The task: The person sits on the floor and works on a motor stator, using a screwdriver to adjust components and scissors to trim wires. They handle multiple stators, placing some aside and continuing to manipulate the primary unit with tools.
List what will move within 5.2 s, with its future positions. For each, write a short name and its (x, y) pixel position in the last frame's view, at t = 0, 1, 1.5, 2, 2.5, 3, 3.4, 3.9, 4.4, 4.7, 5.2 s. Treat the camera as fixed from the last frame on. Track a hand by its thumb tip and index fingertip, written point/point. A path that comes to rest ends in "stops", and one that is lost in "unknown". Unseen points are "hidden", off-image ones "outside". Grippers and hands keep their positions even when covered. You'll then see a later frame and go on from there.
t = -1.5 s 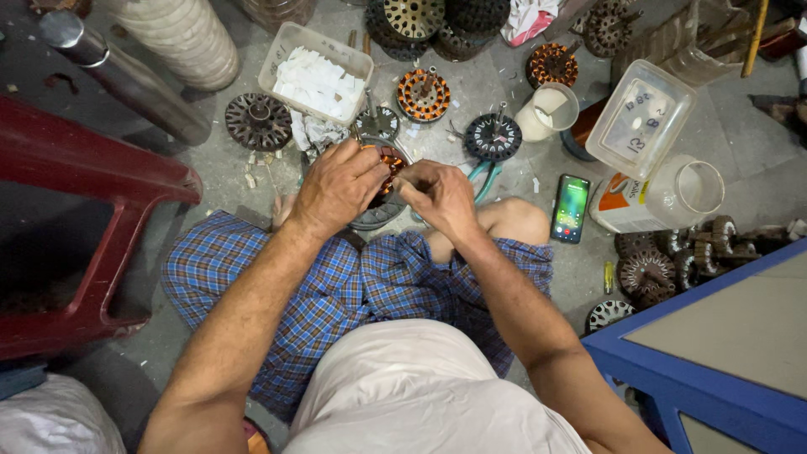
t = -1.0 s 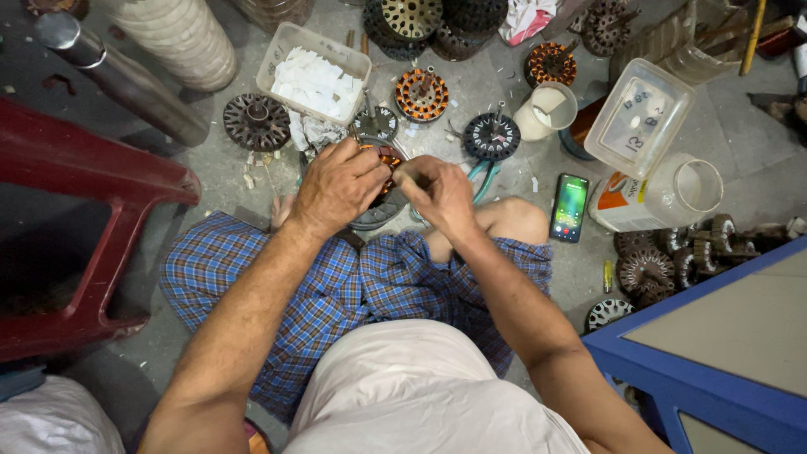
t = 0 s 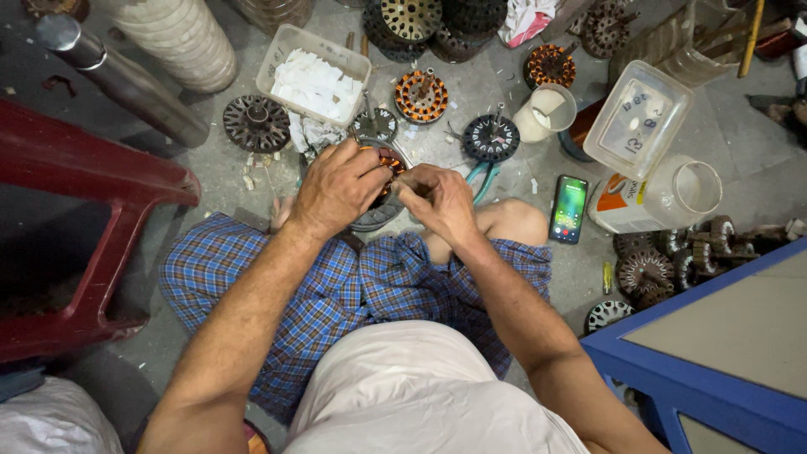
left hand: (385, 184)/(387, 173) (379, 183)/(384, 170) (381, 181)/(384, 168) (382, 181)/(383, 170) (381, 180)/(384, 168) (378, 182)/(382, 170) (374, 191)/(377, 177) (372, 192)/(375, 175) (364, 186)/(364, 176) (327, 156)/(322, 155) (353, 211)/(354, 208)
right hand: (400, 186)/(405, 183) (396, 177)/(405, 175) (396, 181)/(403, 180) (397, 177)/(405, 176) (397, 181)/(404, 179) (395, 180)/(402, 176) (404, 158)/(411, 154) (384, 146)/(388, 138) (385, 136)/(387, 130) (425, 155)/(429, 153) (423, 213)/(427, 191)

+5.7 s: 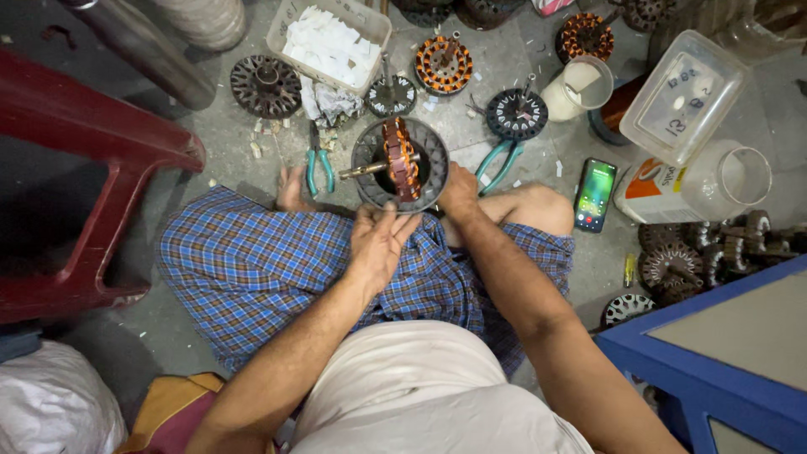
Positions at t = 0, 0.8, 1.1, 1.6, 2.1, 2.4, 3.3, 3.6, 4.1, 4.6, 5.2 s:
copper-wound motor stator with shaft: (401, 159) (413, 157) (414, 161) (416, 155) (426, 156) (428, 153) (414, 154) (413, 152) (416, 152) (421, 151) (424, 154)
green-handled screwdriver: hidden (529, 160) (501, 172) (479, 184) (488, 161) (502, 166) (478, 184) (472, 165) (461, 161) (473, 145) (471, 125)
left hand: (390, 203)/(385, 206) (426, 205)/(405, 111) (431, 204)/(402, 121) (416, 178)/(404, 113) (420, 175)/(425, 126) (419, 172)/(425, 123) (416, 177)/(406, 120) (426, 193)/(408, 158) (430, 197)/(412, 167) (432, 187)/(420, 162) (432, 187)/(419, 162)
right hand: (430, 178)/(448, 173) (503, 162)/(520, 150) (460, 178)/(492, 160) (445, 181)/(472, 166) (451, 173)/(484, 153) (460, 172)/(493, 156) (441, 176)/(465, 170) (438, 164)/(461, 147) (435, 166)/(450, 148) (439, 158)/(456, 136) (438, 148)/(462, 113)

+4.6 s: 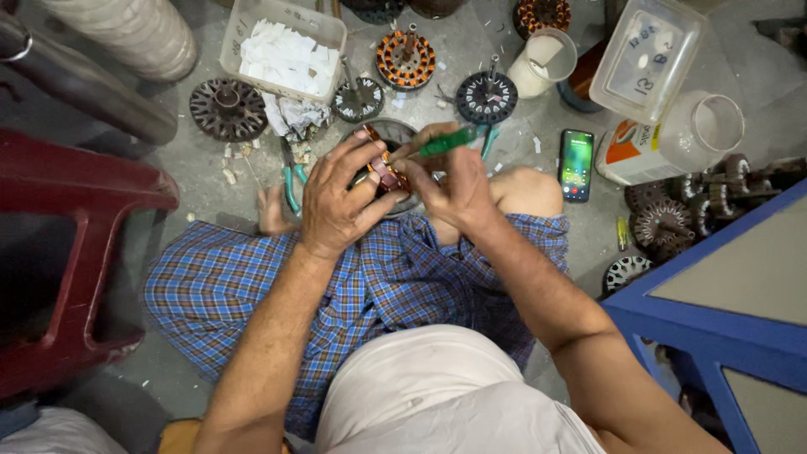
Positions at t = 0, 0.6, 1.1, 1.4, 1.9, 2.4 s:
green-handled screwdriver: (435, 148) (428, 128) (436, 140) (443, 135) hidden hidden
left hand: (402, 196)/(385, 174) (402, 195)/(384, 173) (398, 193)/(382, 172) (417, 214)/(374, 151) (412, 220)/(365, 138) (407, 218)/(358, 136)
right hand: (404, 166)/(416, 142) (400, 156)/(417, 118) (405, 160)/(422, 130) (454, 166)/(449, 142) (430, 159)/(426, 152) (401, 125)/(401, 121)

